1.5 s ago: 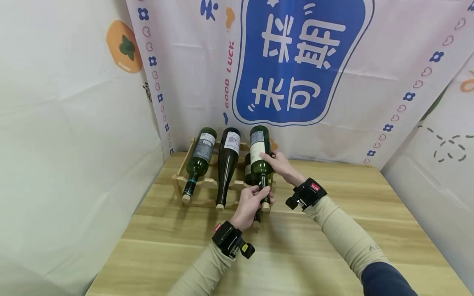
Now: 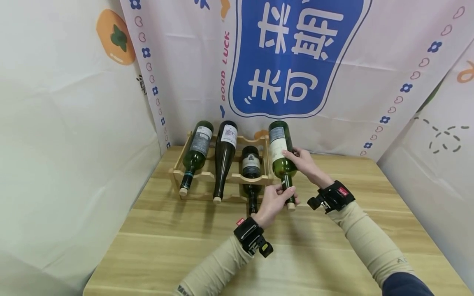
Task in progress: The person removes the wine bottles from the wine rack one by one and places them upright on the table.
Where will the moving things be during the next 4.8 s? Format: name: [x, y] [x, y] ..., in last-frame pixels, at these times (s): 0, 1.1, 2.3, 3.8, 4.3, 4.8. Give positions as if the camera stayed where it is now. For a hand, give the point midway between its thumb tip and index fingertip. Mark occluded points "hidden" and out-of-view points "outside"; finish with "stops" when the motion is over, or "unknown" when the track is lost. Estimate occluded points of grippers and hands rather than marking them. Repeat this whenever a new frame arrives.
green wine bottle with cream and blue label: [282, 158] [295, 162] [304, 165] [313, 167] stops
left hand: [289, 189] [302, 193] [312, 196] [321, 198] [322, 194] [318, 191]
right hand: [278, 150] [290, 153] [300, 156] [310, 157] [321, 157] [309, 180]

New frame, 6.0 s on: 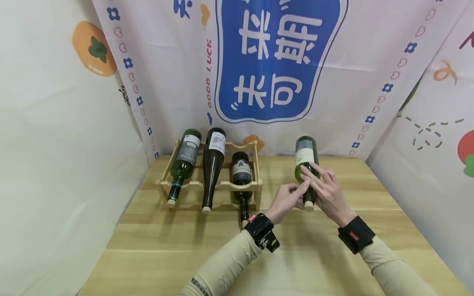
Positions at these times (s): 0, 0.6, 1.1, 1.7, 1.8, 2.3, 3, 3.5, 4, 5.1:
green wine bottle with cream and blue label: [307, 166] [304, 166] [309, 166] [310, 163] [309, 163] [311, 167] [321, 166] [328, 167] [333, 167] [337, 169]
left hand: [301, 187] [289, 170] [293, 169] [295, 174] [296, 175] [300, 181] [311, 181] [316, 182] [317, 182] [321, 182]
right hand: [297, 179] [299, 176] [304, 166] [307, 146] [307, 144] [310, 143] [320, 143] [327, 143] [331, 144] [336, 146]

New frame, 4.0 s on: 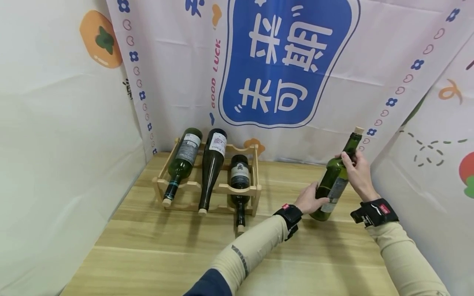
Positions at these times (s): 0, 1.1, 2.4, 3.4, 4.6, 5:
left hand: [318, 191] [321, 191] [319, 192] [312, 191] [289, 192] [284, 194]
right hand: [334, 153] [339, 156] [337, 163] [344, 169] [312, 186] [301, 186]

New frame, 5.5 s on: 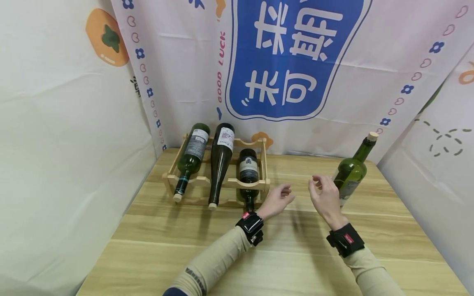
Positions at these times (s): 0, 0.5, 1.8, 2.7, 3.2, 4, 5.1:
left hand: [286, 189] [279, 193] [259, 200] [237, 198] [224, 193] [215, 183] [215, 184]
right hand: [304, 179] [301, 177] [299, 177] [296, 177] [297, 177] [299, 178] [274, 164]

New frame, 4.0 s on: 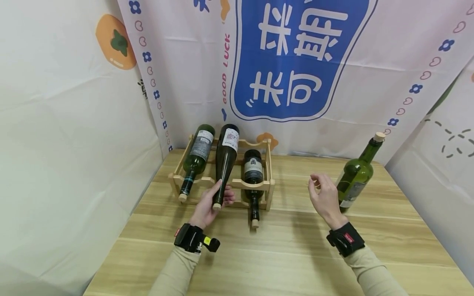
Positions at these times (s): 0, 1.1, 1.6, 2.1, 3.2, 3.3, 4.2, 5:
dark tapered wine bottle with white label: [225, 159] [226, 159] [226, 160] [225, 159] [230, 155] [231, 156] [239, 154] [249, 153]
left hand: [219, 183] [219, 185] [219, 185] [218, 183] [225, 184] [227, 184] [236, 183] [248, 182]
right hand: [303, 179] [278, 165] [240, 152] [226, 156] [225, 154] [227, 155] [236, 152] [246, 150]

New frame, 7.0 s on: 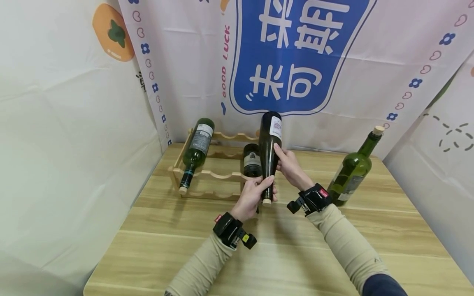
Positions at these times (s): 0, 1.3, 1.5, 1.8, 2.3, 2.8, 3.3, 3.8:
dark tapered wine bottle with white label: [270, 150] [281, 154] [283, 154] [285, 155] [287, 157] [290, 158] stops
left hand: [267, 180] [280, 183] [281, 184] [283, 184] [285, 187] [288, 187] [289, 189] [288, 185]
right hand: [266, 148] [277, 152] [279, 152] [282, 153] [284, 155] [287, 157] [290, 160] [294, 162]

